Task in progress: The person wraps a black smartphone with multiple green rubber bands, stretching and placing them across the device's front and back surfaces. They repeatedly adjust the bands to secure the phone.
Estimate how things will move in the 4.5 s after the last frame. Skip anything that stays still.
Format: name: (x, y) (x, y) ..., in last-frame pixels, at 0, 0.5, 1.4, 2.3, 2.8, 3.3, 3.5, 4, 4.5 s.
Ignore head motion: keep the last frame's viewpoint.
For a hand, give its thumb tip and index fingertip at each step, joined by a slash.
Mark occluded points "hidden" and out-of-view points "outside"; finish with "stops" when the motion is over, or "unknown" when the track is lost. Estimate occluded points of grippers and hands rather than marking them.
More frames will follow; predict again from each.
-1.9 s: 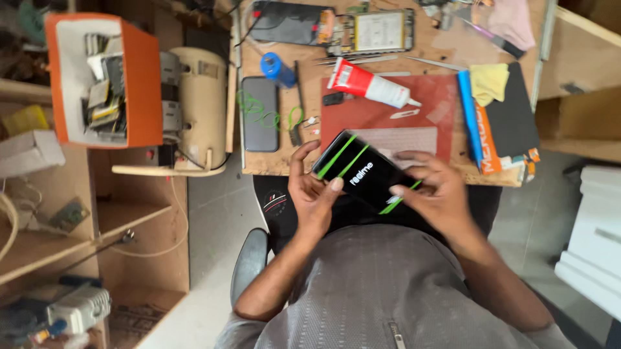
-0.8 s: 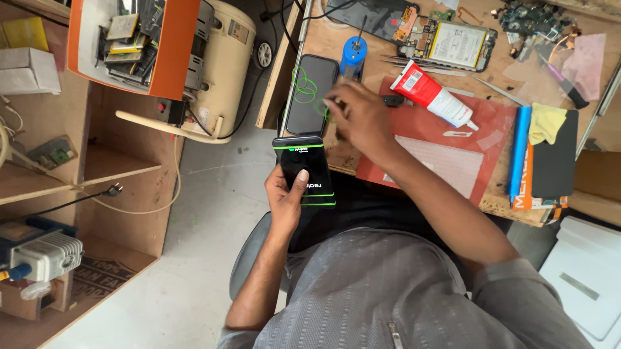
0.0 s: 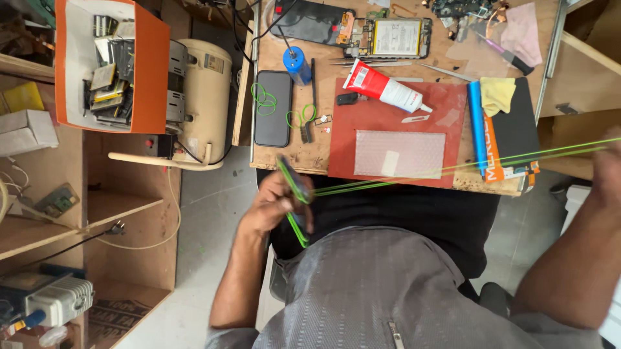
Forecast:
black realme smartphone: (294, 199) (322, 170) (390, 207) (373, 190) (357, 184) (401, 203) (405, 212) (385, 200) (379, 190)
green rubber band: (456, 170) (381, 193) (396, 207) (401, 187) (404, 190) (410, 198) (409, 208) (399, 187) (390, 182)
left hand: (290, 204)/(304, 188) (325, 165)/(325, 148) (375, 211)/(381, 188) (370, 190)/(371, 175) (356, 182)/(355, 166) (384, 208)/(390, 186) (394, 211)/(403, 191) (359, 197)/(376, 180) (371, 186)/(374, 172)
right hand: (550, 164)/(506, 144) (454, 282)/(439, 238) (485, 207)/(410, 164) (436, 217)/(452, 225) (474, 225)/(483, 229) (498, 186)/(440, 176) (510, 207)/(420, 173) (413, 222)/(401, 202) (415, 199)/(416, 191)

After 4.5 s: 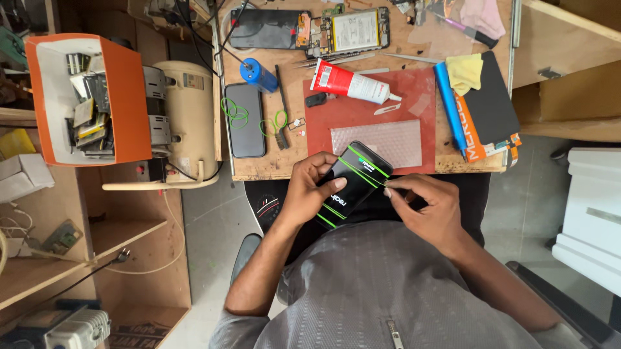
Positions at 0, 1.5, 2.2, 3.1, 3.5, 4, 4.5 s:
black realme smartphone: (353, 184) (368, 187) (368, 178) (252, 192) (217, 196) (225, 190) (219, 189)
green rubber band: (362, 174) (371, 173) (370, 160) (244, 183) (204, 188) (213, 181) (206, 180)
green rubber band: (237, 115) (237, 115) (237, 115) (237, 115) (239, 122) (241, 130) (241, 126)
green rubber band: (229, 107) (229, 107) (229, 107) (229, 107) (238, 114) (250, 123) (268, 126)
left hand: (345, 182)/(345, 167) (364, 184)/(362, 168) (346, 168)/(340, 160) (253, 201)/(254, 192) (217, 206)/(222, 196) (224, 200)/(227, 187) (219, 199)/(222, 186)
right hand: (389, 189)/(388, 181) (396, 184)/(401, 177) (378, 195)/(373, 174) (305, 128)/(313, 132) (233, 125)/(213, 110) (258, 124)/(244, 117) (272, 122)/(268, 117)

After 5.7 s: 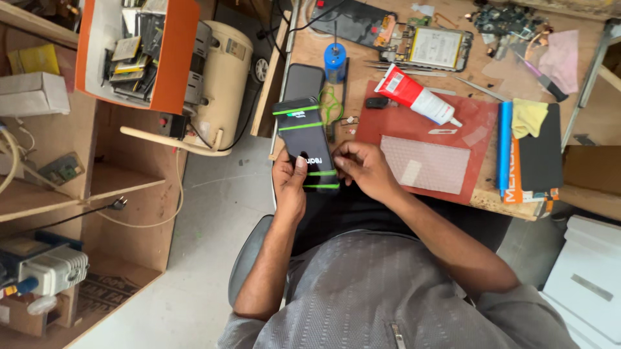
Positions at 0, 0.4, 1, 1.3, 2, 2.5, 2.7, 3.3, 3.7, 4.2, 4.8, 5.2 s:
black realme smartphone: (306, 143) (347, 159) (328, 174) (365, 205) (353, 154) (399, 187) (420, 211) (409, 198) (406, 181) (404, 184) (423, 200) (397, 179)
green rubber band: (301, 126) (348, 140) (363, 179) (370, 200) (358, 132) (402, 179) (423, 207) (417, 196) (417, 167) (411, 176) (428, 194) (402, 168)
green rubber band: (338, 158) (379, 167) (466, 171) (479, 185) (429, 207) (450, 205) (438, 206) (407, 199) (421, 195) (424, 199) (422, 205) (420, 197)
left hand: (305, 156)/(310, 143) (343, 165)/(347, 147) (320, 184)/(334, 176) (350, 209)/(366, 186) (349, 147)/(354, 146) (389, 189)/(398, 178) (408, 210)/(415, 201) (397, 196)/(391, 180) (396, 174)/(395, 171) (393, 181)/(390, 178) (410, 198)/(404, 189) (388, 176)/(383, 175)
right hand: (337, 160)/(335, 164) (384, 163)/(387, 161) (559, 192)/(521, 164) outside/(599, 152) (493, 292)/(518, 279) (618, 228)/(543, 203) (527, 196)/(451, 157) (495, 248)/(449, 175) (425, 234)/(439, 232) (446, 212)/(456, 206) (420, 237)/(430, 214) (430, 221)/(452, 221)

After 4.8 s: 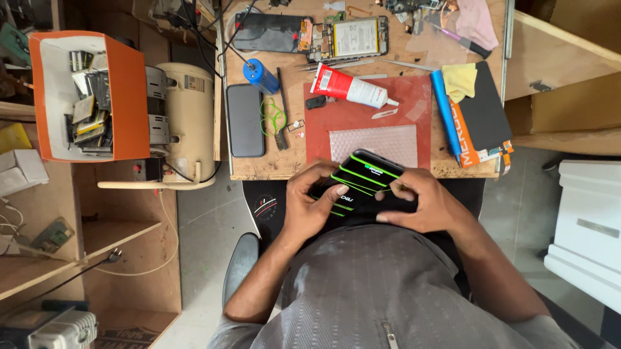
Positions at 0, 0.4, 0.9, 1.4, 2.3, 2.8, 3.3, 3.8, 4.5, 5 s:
black realme smartphone: (361, 184) (340, 169) (343, 184) (378, 184) (350, 172) (357, 173) (365, 172) (371, 174) stops
green rubber band: (364, 177) (342, 158) (342, 176) (380, 183) (359, 163) (364, 158) (370, 156) (377, 153) (374, 153) (373, 158)
green rubber band: (367, 189) (366, 181) (382, 190) (364, 188) (350, 173) (357, 171) (363, 168) (372, 169) (369, 170) (369, 174)
left hand: (348, 186)/(341, 179) (331, 170)/(327, 169) (332, 182)/(334, 173) (359, 187)/(355, 172) (340, 166)/(334, 159) (347, 166)/(348, 166) (354, 169)/(353, 166) (349, 171)/(345, 165) (345, 168)/(341, 164) (344, 174)/(339, 146)
right hand: (380, 220)/(383, 195) (383, 202)/(404, 197) (489, 167)/(443, 172) (448, 180)/(373, 157) (367, 189)/(365, 180) (382, 179)/(388, 172) (386, 174)/(391, 171) (392, 176)/(400, 172) (391, 178)/(399, 168) (406, 153)/(414, 136)

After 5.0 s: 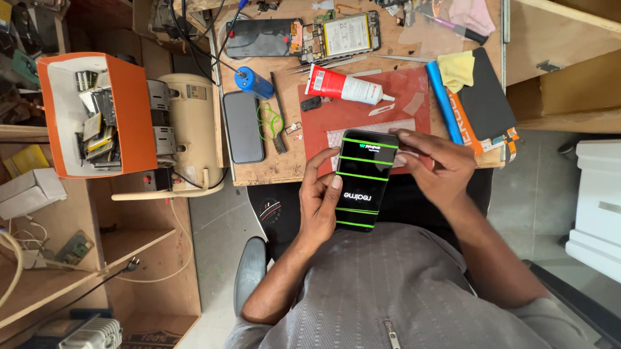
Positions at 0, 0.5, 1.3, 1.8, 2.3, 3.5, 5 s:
black realme smartphone: (364, 180) (365, 186) (367, 189) (344, 174) (342, 210) (259, 179) (309, 181)
green rubber band: (367, 161) (369, 166) (371, 169) (341, 157) (334, 224) (276, 201) (316, 212)
green rubber band: (364, 176) (364, 182) (366, 185) (341, 173) hidden (272, 191) (314, 198)
green rubber band: (269, 118) (269, 118) (269, 118) (269, 118) (269, 118) (293, 155) (339, 139)
left hand: (338, 178)/(333, 150) (341, 181)/(338, 150) (345, 183)/(343, 152) (321, 180)/(306, 151) (308, 221)/(337, 198) (256, 181)/(260, 172) (283, 170)/(301, 179)
right hand: (402, 154)/(408, 136) (405, 152)/(408, 142) (409, 156)/(412, 147) (353, 208)/(349, 172) (355, 192)/(345, 173) (294, 157)/(292, 154) (337, 157)/(335, 151)

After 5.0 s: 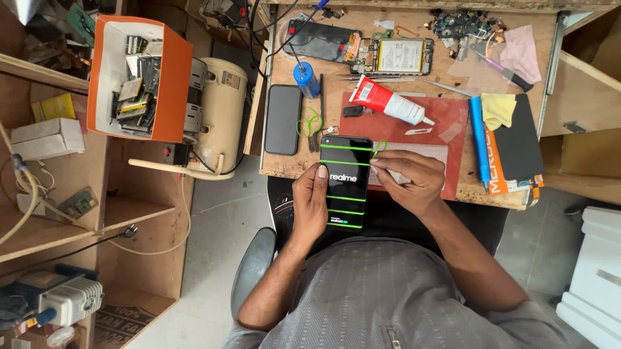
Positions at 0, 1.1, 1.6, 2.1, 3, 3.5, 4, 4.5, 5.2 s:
black realme smartphone: (343, 181) (343, 173) (351, 176) (334, 196) (333, 168) (379, 209) (380, 199) (366, 186) (375, 187)
green rubber band: (344, 212) (346, 202) (353, 208) (323, 224) (330, 200) (368, 235) (359, 223) (352, 214) (365, 215)
green rubber band: (345, 199) (346, 189) (355, 196) (328, 217) (335, 188) (375, 225) (368, 214) (361, 204) (372, 205)
green rubber band: (378, 148) (386, 170) (374, 185) (497, 176) (424, 198) (394, 206) (406, 214) (384, 195) (373, 185)
left hand: (321, 166)/(335, 178) (341, 180)/(343, 165) (349, 180)/(351, 167) (326, 202)/(334, 190) (327, 172)/(332, 159) (367, 211)/(376, 195) (362, 204)/(358, 189) (357, 189)/(358, 182) (368, 190)/(364, 185)
right hand: (375, 164)/(376, 157) (390, 176)/(388, 169) (375, 181)/(372, 180) outside/(588, 155) (592, 252)/(552, 246) (496, 177)/(420, 166) (486, 205)/(407, 180) (400, 213)/(408, 212) (392, 190)/(396, 195)

